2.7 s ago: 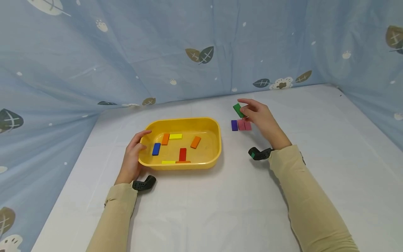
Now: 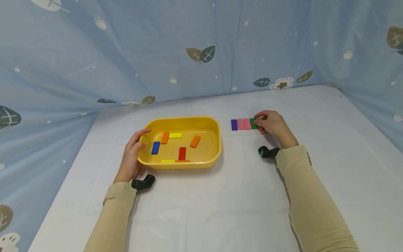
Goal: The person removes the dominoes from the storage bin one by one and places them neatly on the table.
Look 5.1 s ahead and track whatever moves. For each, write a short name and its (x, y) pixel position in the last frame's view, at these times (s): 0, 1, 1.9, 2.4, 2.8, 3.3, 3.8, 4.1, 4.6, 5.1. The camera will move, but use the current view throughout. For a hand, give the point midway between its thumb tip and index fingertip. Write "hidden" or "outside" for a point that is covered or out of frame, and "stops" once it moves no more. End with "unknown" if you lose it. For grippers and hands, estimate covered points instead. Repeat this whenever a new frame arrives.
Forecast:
orange domino: (183, 161) (183, 161) (183, 161) (183, 161) (183, 161) hidden hidden hidden (177, 162) (179, 151)
red domino: (182, 153) (182, 153) (182, 153) (182, 153) (182, 157) hidden hidden hidden hidden (178, 161)
right hand: (254, 120) (240, 105) (195, 132) (181, 148) (175, 150) (173, 158) (175, 163) (175, 168) (174, 167) (177, 153)

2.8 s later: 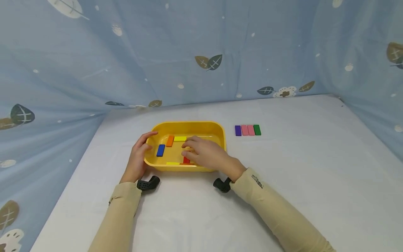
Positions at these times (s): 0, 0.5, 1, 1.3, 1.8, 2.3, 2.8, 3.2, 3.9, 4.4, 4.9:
orange domino: (187, 165) hidden hidden hidden (182, 164) (185, 154) (204, 134) (223, 121) (248, 114) (259, 118) (265, 122)
right hand: (181, 153) (178, 160) (180, 165) (180, 170) (180, 169) (183, 155) (202, 132) (222, 120) (248, 111) (260, 113) (265, 118)

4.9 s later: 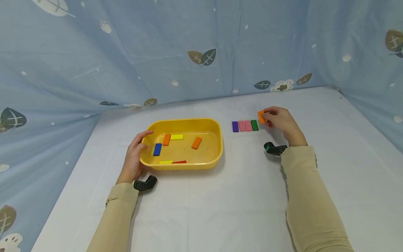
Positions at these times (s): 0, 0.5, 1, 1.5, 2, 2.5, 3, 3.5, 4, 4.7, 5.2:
orange domino: (262, 117) (263, 123) stops
right hand: (262, 113) (264, 119) (263, 120) (262, 120) (262, 121) (264, 119) (255, 106) (227, 108) (201, 129) (183, 163) (177, 161)

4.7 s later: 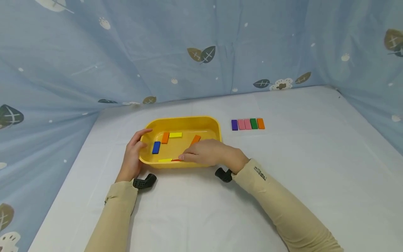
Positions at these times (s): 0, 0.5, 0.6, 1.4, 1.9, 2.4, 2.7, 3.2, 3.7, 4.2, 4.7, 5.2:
red domino: (177, 160) (176, 160) (174, 160) (178, 159) (184, 157) (189, 144) (205, 126) (227, 117) (252, 113) (265, 118) (268, 121) (267, 123)
right hand: (182, 161) (176, 159) (175, 162) (178, 162) (181, 158) (187, 143) (202, 125) (225, 114) (252, 108) (265, 112) (269, 117) (269, 119)

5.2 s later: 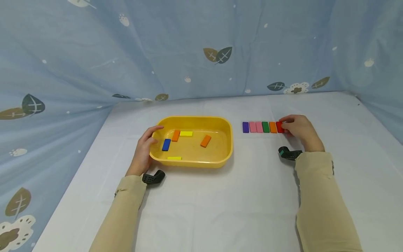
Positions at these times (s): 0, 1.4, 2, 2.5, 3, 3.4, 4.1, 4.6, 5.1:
right hand: (282, 123) (260, 104) (228, 113) (213, 125) (204, 140) (204, 142) (204, 149) (204, 150) (208, 152)

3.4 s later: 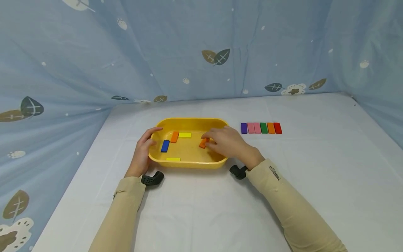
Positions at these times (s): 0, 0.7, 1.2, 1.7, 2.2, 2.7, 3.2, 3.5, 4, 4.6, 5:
orange domino: (204, 143) (204, 147) (204, 148) (203, 145) (203, 146) (205, 146) (209, 151) (211, 152) (214, 156) (219, 160) (218, 162)
right hand: (203, 143) (203, 150) (203, 151) (207, 153) (203, 152) (203, 153) (205, 154) (206, 155) (212, 157) (213, 162) (210, 164)

